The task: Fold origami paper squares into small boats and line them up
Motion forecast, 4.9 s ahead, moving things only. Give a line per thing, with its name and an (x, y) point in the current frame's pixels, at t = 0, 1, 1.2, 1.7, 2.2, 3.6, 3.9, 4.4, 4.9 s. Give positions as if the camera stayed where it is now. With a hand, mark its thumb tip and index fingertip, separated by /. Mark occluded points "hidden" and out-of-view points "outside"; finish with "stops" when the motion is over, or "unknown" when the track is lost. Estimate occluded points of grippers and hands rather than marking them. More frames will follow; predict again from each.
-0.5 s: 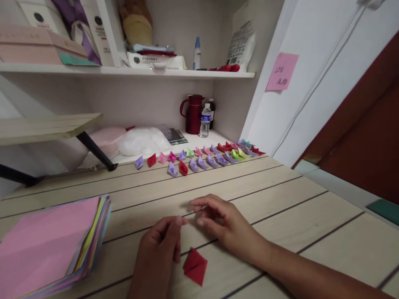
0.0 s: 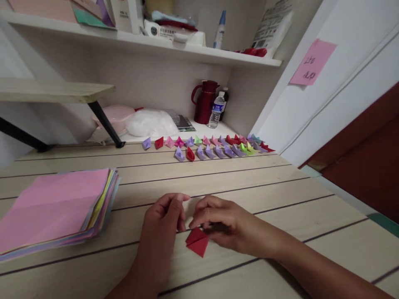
red folded origami paper: (198, 242) (202, 197) (198, 198) (198, 203) (206, 192) (202, 199) (201, 200) (201, 201) (206, 206)
left hand: (186, 194)/(190, 200) (195, 198)/(207, 214) (202, 203)/(204, 215) (200, 203)/(199, 218) (191, 198)/(190, 198) (193, 199)/(184, 229) (196, 199)/(186, 230) (199, 201)/(190, 228) (202, 202)/(191, 227)
right hand: (209, 236)/(191, 233) (221, 200)/(215, 209) (214, 204)/(211, 214) (211, 198)/(207, 178) (209, 190)/(210, 197) (206, 211)/(200, 186) (210, 212)/(199, 184) (211, 215)/(197, 184) (218, 219)/(197, 185)

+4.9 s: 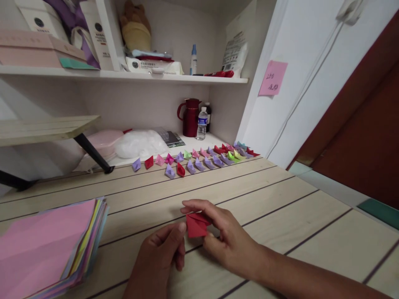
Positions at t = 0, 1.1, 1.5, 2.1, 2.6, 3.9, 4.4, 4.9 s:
red folded origami paper: (197, 226) (190, 223) (198, 222) (198, 229) (199, 232) (194, 226) (187, 229) (190, 231)
left hand: (191, 223)/(183, 253) (189, 226)/(184, 251) (195, 228)/(194, 245) (184, 231)/(185, 218) (196, 238)/(199, 222) (193, 225)/(190, 244) (184, 223)/(176, 258) (184, 227)/(177, 260)
right hand: (209, 238)/(184, 206) (196, 230)/(188, 204) (201, 229)/(184, 209) (204, 236)/(186, 210) (204, 241)/(184, 210) (199, 237)/(180, 210) (198, 233)/(190, 203) (192, 260)/(182, 210)

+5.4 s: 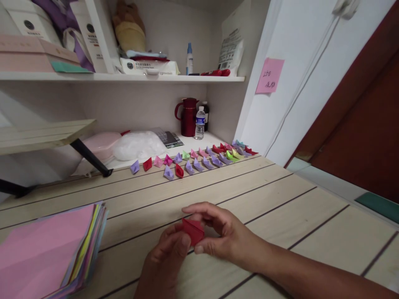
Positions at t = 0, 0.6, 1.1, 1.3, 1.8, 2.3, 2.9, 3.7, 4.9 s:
red folded origami paper: (193, 231) (195, 236) (195, 230) (196, 225) (193, 232) (191, 237) (190, 234) (190, 241) (189, 239)
left hand: (188, 234)/(191, 237) (189, 231)/(197, 237) (184, 231)/(191, 231) (185, 230)/(175, 223) (188, 230)/(186, 233) (189, 232)/(191, 242) (190, 237)/(189, 240) (193, 242)/(194, 245) (191, 240)/(191, 241)
right hand: (193, 260)/(184, 212) (198, 275)/(188, 221) (193, 243)/(195, 228) (194, 232)/(200, 228) (191, 240)/(199, 239) (192, 235)/(199, 250) (194, 222)/(188, 216) (191, 230)/(194, 237) (195, 235)/(186, 231)

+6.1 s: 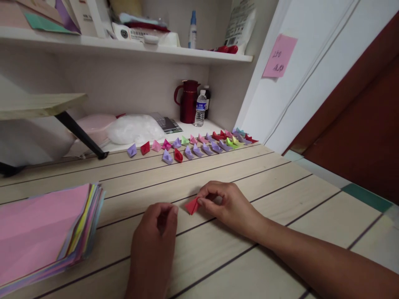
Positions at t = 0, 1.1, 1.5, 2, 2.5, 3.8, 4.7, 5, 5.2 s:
red folded origami paper: (192, 205) (188, 204) (180, 207) (191, 215) (187, 208) (188, 210) stops
left hand: (178, 209)/(175, 211) (182, 206)/(184, 206) (183, 205)/(183, 220) (187, 210)/(183, 236) (185, 207)/(180, 231) (186, 207)/(191, 212) (183, 206)/(185, 220) (184, 205)/(186, 221) (182, 204)/(183, 224)
right hand: (202, 201)/(198, 205) (203, 210)/(193, 214) (195, 214)/(186, 205) (190, 230)/(181, 204) (192, 222)/(186, 202) (197, 215)/(186, 199) (197, 218)/(182, 203) (196, 217)/(182, 204) (196, 214)/(182, 204)

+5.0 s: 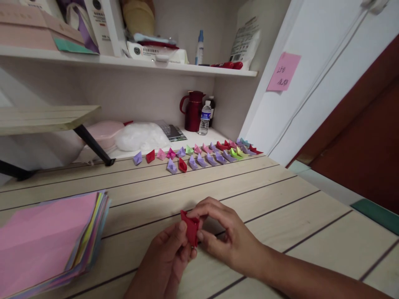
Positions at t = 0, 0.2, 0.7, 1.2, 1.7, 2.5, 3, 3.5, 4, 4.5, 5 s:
red folded origami paper: (191, 228) (190, 226) (192, 225) (190, 227) (191, 226) (192, 227) (197, 225) (201, 226) (201, 233) (205, 224) (200, 218)
left hand: (189, 220)/(190, 236) (187, 220)/(188, 240) (191, 222)/(184, 243) (189, 221)/(191, 224) (191, 221)/(192, 226) (191, 221)/(191, 230) (193, 222)/(197, 228) (206, 235)/(180, 210) (215, 247)/(199, 219) (209, 238)/(194, 210) (191, 217)/(193, 223)
right hand: (201, 233)/(188, 220) (200, 230)/(188, 219) (200, 225)/(191, 218) (197, 233)/(191, 220) (201, 232)/(192, 219) (198, 225)/(195, 227) (203, 227)/(199, 226) (205, 222)/(202, 222) (199, 225)/(206, 225) (202, 217)/(204, 216) (197, 212)/(198, 212)

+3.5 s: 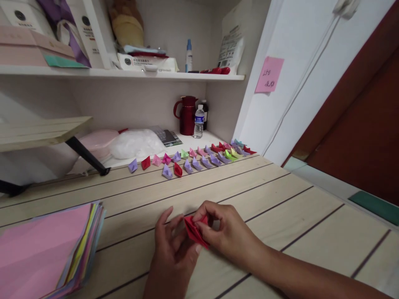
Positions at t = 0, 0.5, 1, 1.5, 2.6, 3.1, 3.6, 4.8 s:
red folded origami paper: (196, 231) (196, 239) (199, 229) (194, 223) (189, 229) (182, 224) (186, 225) (190, 218)
left hand: (200, 240)/(175, 216) (210, 252)/(193, 224) (204, 242)/(189, 215) (184, 223)/(188, 228) (183, 224)/(196, 225) (182, 225)/(186, 224) (185, 228)/(189, 224) (188, 223)/(192, 227)
right hand: (199, 227)/(196, 227) (193, 230)/(200, 230) (196, 222)/(198, 221) (190, 217)/(192, 217) (189, 241)/(181, 223) (183, 245)/(178, 219) (185, 226)/(189, 236) (192, 208)/(199, 227)

